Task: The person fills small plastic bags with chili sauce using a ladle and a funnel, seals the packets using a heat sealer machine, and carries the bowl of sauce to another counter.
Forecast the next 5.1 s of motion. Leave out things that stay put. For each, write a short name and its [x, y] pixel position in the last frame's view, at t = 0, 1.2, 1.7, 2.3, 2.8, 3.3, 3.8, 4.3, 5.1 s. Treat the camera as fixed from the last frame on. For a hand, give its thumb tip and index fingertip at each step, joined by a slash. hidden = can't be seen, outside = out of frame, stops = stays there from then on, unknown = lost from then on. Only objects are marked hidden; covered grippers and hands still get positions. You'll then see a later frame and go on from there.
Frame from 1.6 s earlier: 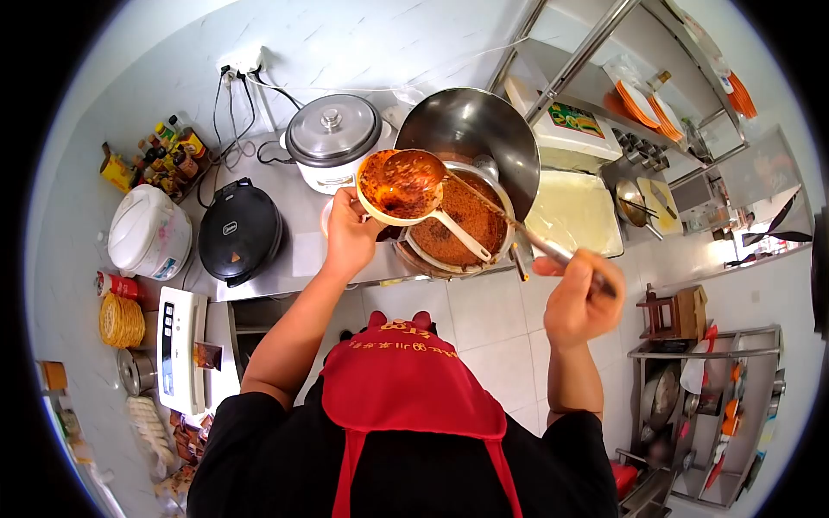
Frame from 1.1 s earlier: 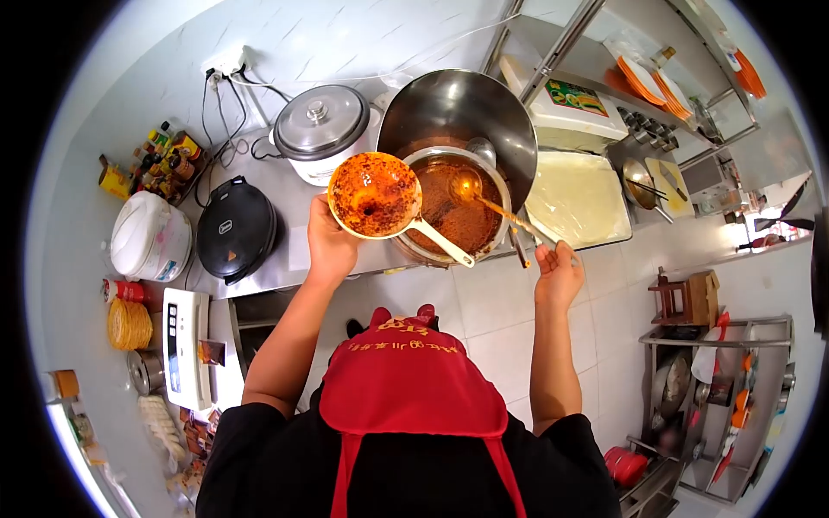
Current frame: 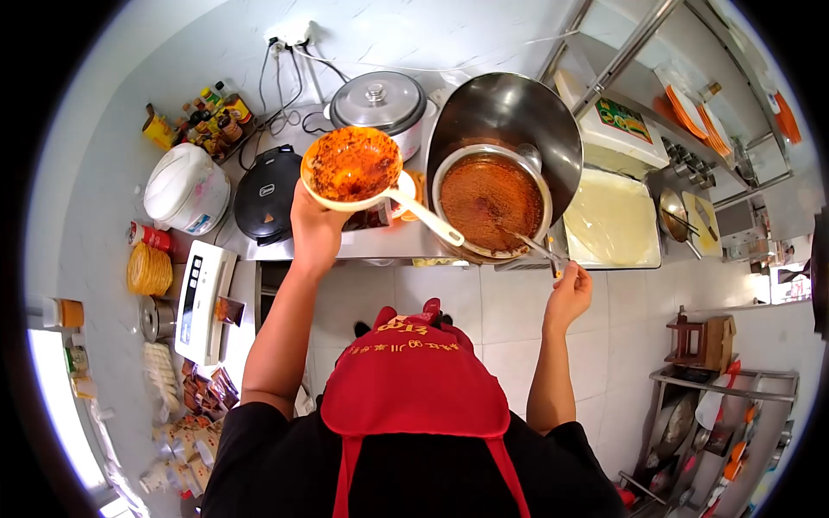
cream plastic funnel with handle: [352, 168] [265, 168] [290, 144] [381, 170] [385, 191] stops
small clear bag of chili sauce: hidden [269, 216] [294, 194] [288, 186] [266, 193] [270, 191] [253, 204] [198, 280] [196, 381]
left hand: [358, 193]/[336, 166] [264, 205]/[258, 195] [289, 181]/[284, 176] [281, 180]/[273, 177] [257, 194]/[246, 193] [260, 191]/[249, 190] [244, 204]/[234, 205] [189, 288]/[189, 286] [196, 393]/[193, 392]
right hand: [573, 263]/[569, 266] [271, 197]/[285, 193] [300, 164]/[315, 172] [386, 195]/[378, 205] [388, 209]/[382, 222] [390, 205]/[390, 225] [294, 205]/[297, 190] [193, 258]/[194, 263] [203, 309]/[174, 306]

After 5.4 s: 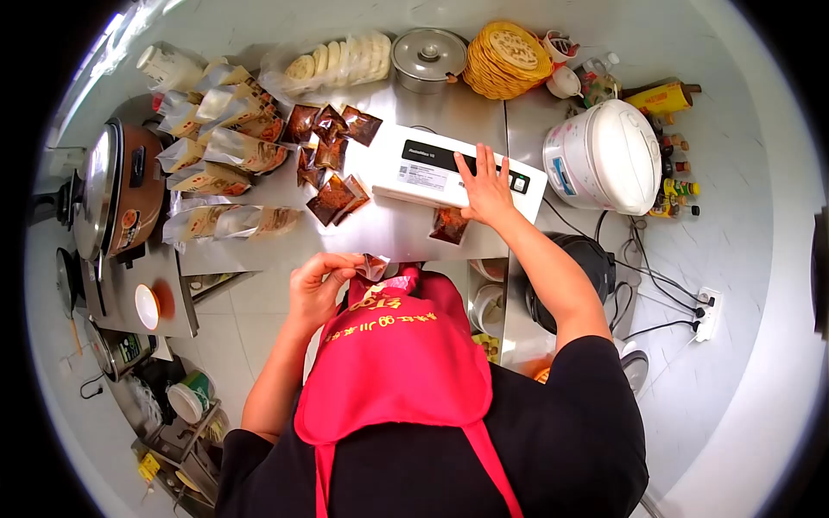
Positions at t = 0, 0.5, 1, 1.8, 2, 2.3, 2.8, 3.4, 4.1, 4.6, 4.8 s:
small clear bag of chili sauce: [373, 267] [399, 244] [405, 254] [385, 272] [365, 278] [360, 274] [443, 239] [454, 224] stops
sealed chili sauce packet: [449, 225] [449, 225] [449, 225] [437, 224] [388, 229] [343, 171] stops
left hand: [351, 269]/[351, 268] [375, 250]/[374, 250] [379, 257]/[379, 256] [360, 269]/[361, 269] [341, 277]/[342, 276] [340, 273]/[340, 272] [432, 228]/[432, 228] [445, 210]/[435, 208] [444, 207]/[428, 205] [439, 244]/[429, 218] [441, 242]/[429, 219]
right hand: [469, 209]/[460, 153] [490, 177]/[466, 139] [493, 132]/[497, 138] [439, 231]/[442, 234] [393, 231]/[390, 223] [386, 218]/[385, 209] [462, 239]/[456, 234] [474, 223]/[470, 224] [472, 212]/[470, 215] [473, 209]/[472, 215] [476, 213]/[477, 218]

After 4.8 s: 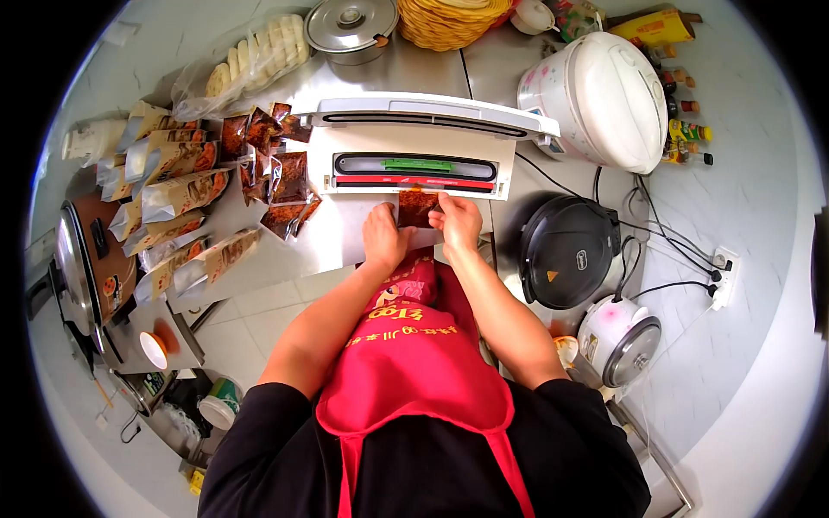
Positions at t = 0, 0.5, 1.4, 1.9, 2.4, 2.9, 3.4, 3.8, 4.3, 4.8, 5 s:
empty clear plastic bag: hidden hidden hidden hidden [539, 336] [539, 336] [543, 382] [558, 398] [559, 414] [523, 416] [522, 412]
left hand: [411, 231]/[392, 208] [411, 230]/[392, 209] [411, 229]/[391, 210] [412, 231]/[392, 210] [405, 240]/[388, 212] [461, 315]/[467, 300] [563, 401]/[560, 392] [568, 418]/[567, 411] [561, 427]/[566, 419] [529, 453]/[553, 424] [521, 434]/[526, 424]
right hand: [443, 194]/[445, 200] [487, 127]/[485, 101] [450, 183]/[439, 167] [458, 264]/[463, 258] [460, 359]/[463, 358] [528, 314]/[525, 322] [540, 403]/[540, 396] [565, 452]/[580, 453] [558, 454]/[569, 455] [522, 439]/[529, 434] [523, 440]/[530, 434]

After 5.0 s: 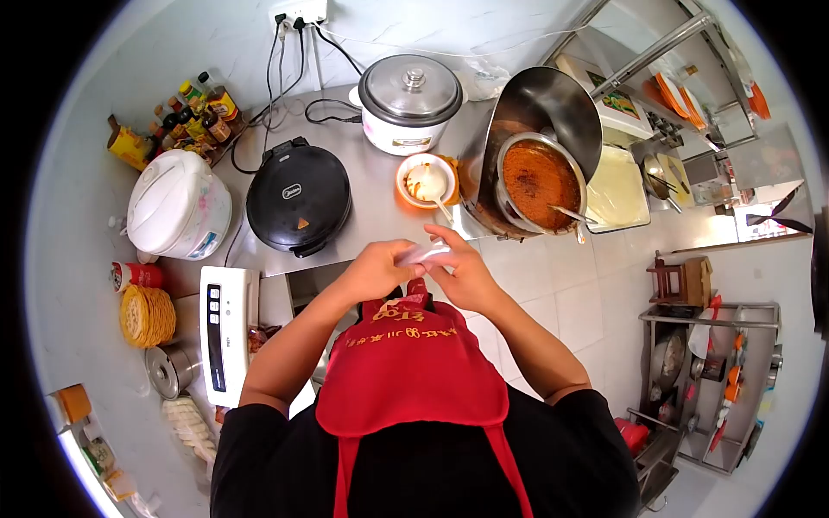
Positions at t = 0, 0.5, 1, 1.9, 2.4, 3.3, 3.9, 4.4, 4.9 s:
empty clear plastic bag: [422, 255] [419, 277] [437, 254] [443, 225] [440, 233] [436, 227] [421, 226] [420, 231] [428, 225]
left hand: [421, 271]/[418, 261] [406, 283]/[406, 277] [452, 268]/[453, 263] [448, 242]/[446, 229] [457, 247]/[458, 230] [431, 225]/[440, 222] [431, 224]/[428, 220] [413, 235]/[405, 235] [422, 225]/[415, 225]
right hand: [428, 269]/[418, 262] [420, 297]/[412, 280] [459, 263]/[444, 260] [469, 222]/[461, 219] [459, 244]/[447, 232] [452, 220]/[447, 216] [445, 217]/[442, 209] [463, 222]/[468, 223] [457, 223]/[455, 212]

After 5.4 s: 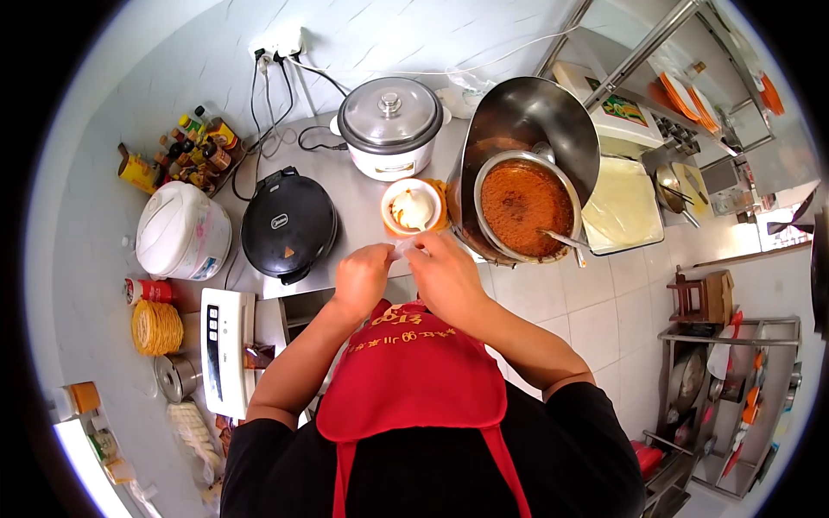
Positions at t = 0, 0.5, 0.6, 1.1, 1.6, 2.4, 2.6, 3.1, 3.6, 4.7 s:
empty clear plastic bag: [403, 249] [418, 263] [411, 259] [398, 261] [401, 252] [366, 258] [365, 255] [361, 255] [358, 242] [368, 232]
left hand: [393, 256]/[389, 252] [398, 261]/[402, 250] [399, 268]/[405, 247] [368, 234]/[387, 228] [381, 241]/[383, 228] [354, 252]/[364, 252] [351, 250]/[362, 249] [347, 249]/[358, 248] [346, 232]/[356, 234] [356, 212]/[379, 209]
right hand: [422, 264]/[416, 257] [418, 279]/[410, 267] [414, 275]/[404, 263] [392, 293]/[383, 261] [399, 282]/[388, 261] [438, 242]/[446, 245] [437, 232]/[425, 247] [431, 227]/[423, 240] [439, 227]/[432, 240] [456, 230]/[461, 224]

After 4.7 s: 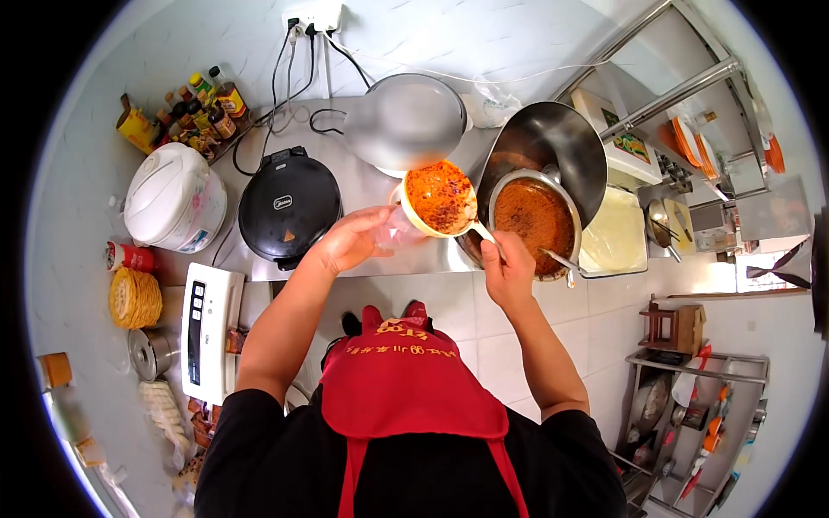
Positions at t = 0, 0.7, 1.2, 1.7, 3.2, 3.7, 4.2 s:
cream plastic funnel with handle: [438, 199] [439, 195] [457, 232] [491, 242] [470, 284] stops
long metal ladle: [560, 259] [560, 259] [560, 259] [560, 259] [578, 248] [574, 250] [566, 243]
left hand: [387, 210]/[405, 208] [407, 232]/[414, 218] [436, 267]/[449, 250] [485, 266]/[497, 252] [467, 301]/[467, 280] [462, 301]/[465, 281] [466, 301]/[472, 282]
right hand: [485, 243]/[489, 238] [496, 252]/[502, 248] [510, 300]/[518, 293] [600, 298]/[601, 286] [593, 257]/[593, 251] [596, 253]/[588, 250] [580, 251]/[581, 245]

